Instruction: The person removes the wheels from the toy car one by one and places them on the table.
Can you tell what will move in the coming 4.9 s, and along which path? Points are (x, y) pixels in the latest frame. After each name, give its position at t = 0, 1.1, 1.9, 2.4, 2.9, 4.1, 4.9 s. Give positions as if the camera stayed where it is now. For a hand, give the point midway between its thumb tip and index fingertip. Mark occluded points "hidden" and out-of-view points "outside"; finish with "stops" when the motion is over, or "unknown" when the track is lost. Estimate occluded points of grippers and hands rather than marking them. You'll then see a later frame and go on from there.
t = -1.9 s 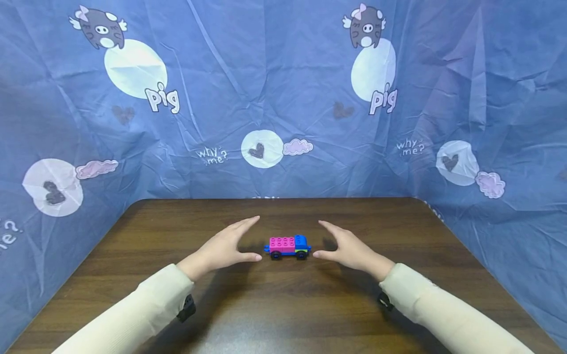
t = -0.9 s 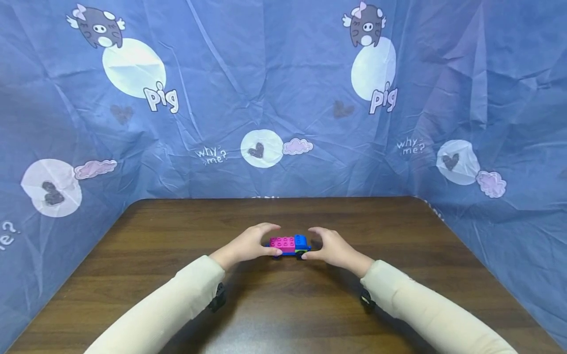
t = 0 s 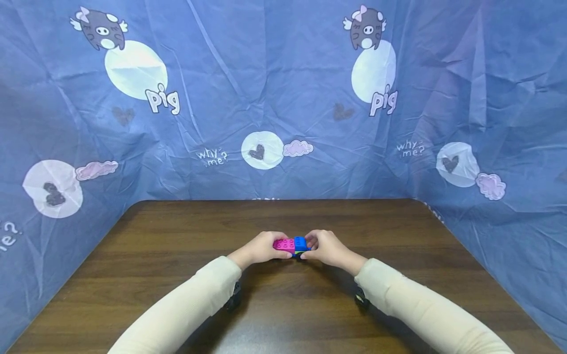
pink and blue toy car: (291, 246) (290, 238) (279, 227) (272, 222) (271, 226) stops
black toy wheel: (299, 256) (302, 247) (294, 232) (283, 216) (284, 222) stops
black toy wheel: hidden (274, 252) (268, 247) (264, 241) (265, 245) stops
left hand: (287, 244) (288, 238) (280, 230) (271, 223) stops
right hand: (299, 244) (299, 234) (289, 219) (288, 215) (279, 228) stops

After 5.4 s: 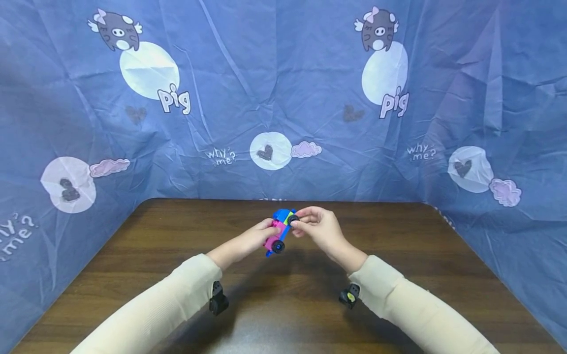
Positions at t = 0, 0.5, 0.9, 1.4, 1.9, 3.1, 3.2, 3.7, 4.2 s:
black toy wheel: (293, 220) (297, 218) (298, 215) (303, 211) (306, 213) (307, 226) stops
right hand: (291, 218) (295, 211) (298, 211) (303, 208) (305, 210) (309, 221) stops

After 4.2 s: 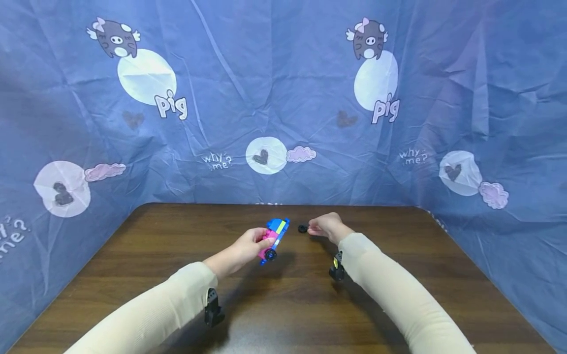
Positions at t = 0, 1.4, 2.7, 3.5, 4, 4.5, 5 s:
pink and blue toy car: (273, 239) (275, 236) (280, 232) (283, 227) (282, 228) (280, 227) (277, 227)
black toy wheel: (270, 255) (273, 251) (277, 249) (281, 244) (280, 245) (281, 244) (285, 237)
left hand: (272, 235) (275, 233) (282, 230) (284, 226) (284, 226) (282, 226) (278, 225)
right hand: (307, 222) (280, 251) (272, 255) (276, 250) (275, 250) (278, 242) (283, 233)

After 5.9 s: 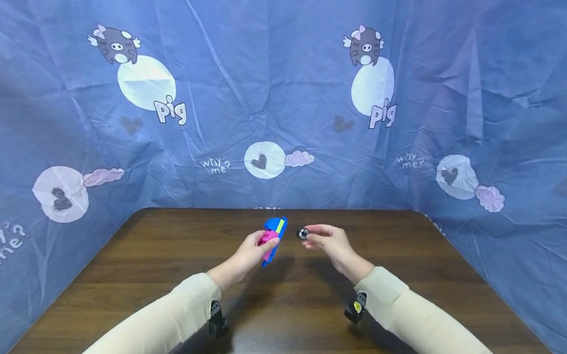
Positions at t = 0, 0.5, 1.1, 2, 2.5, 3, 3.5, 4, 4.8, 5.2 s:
pink and blue toy car: (273, 240) (271, 243) (271, 244) (272, 247) (271, 247) (274, 249) (282, 245) (284, 244) stops
black toy wheel: (303, 234) (313, 232) (317, 229) (317, 235) (316, 235) (315, 234) (315, 234) (315, 234) hidden hidden
left hand: (276, 236) (273, 238) (273, 240) (275, 243) (274, 243) (278, 244) (285, 242) stops
right hand: (303, 230) (312, 229) (316, 227) (317, 231) (318, 230) (320, 231) (320, 229) (313, 229) (300, 227) (296, 229)

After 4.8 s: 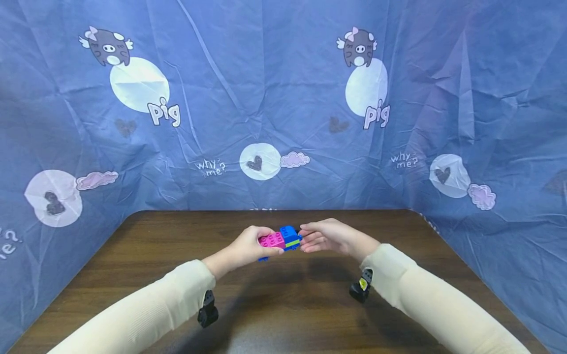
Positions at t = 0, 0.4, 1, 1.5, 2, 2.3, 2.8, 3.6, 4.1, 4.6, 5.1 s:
pink and blue toy car: (280, 240) (282, 241) (280, 245) (279, 241) (280, 246) stops

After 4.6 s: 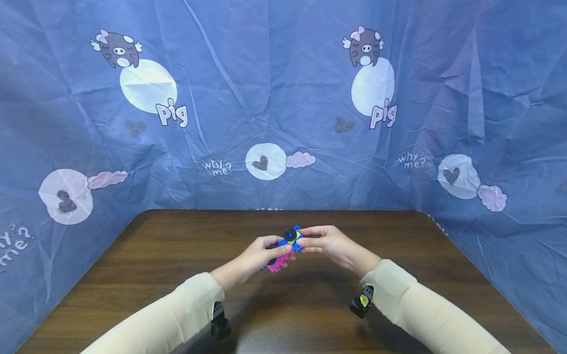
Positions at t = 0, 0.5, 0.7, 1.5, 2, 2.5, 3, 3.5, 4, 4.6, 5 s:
black toy wheel: (291, 235) (291, 234) (290, 233) (293, 243) (295, 247) (294, 242) (293, 243) (295, 242) (296, 242) (296, 231) (298, 223)
left hand: (289, 244) (290, 243) (288, 242) (289, 253) (290, 261) (290, 257) (290, 256) (293, 254) (294, 253) stops
right hand: (295, 234) (295, 232) (295, 230) (289, 241) (289, 247) (285, 243) (283, 243) (286, 240) (286, 240) (287, 228) (290, 219)

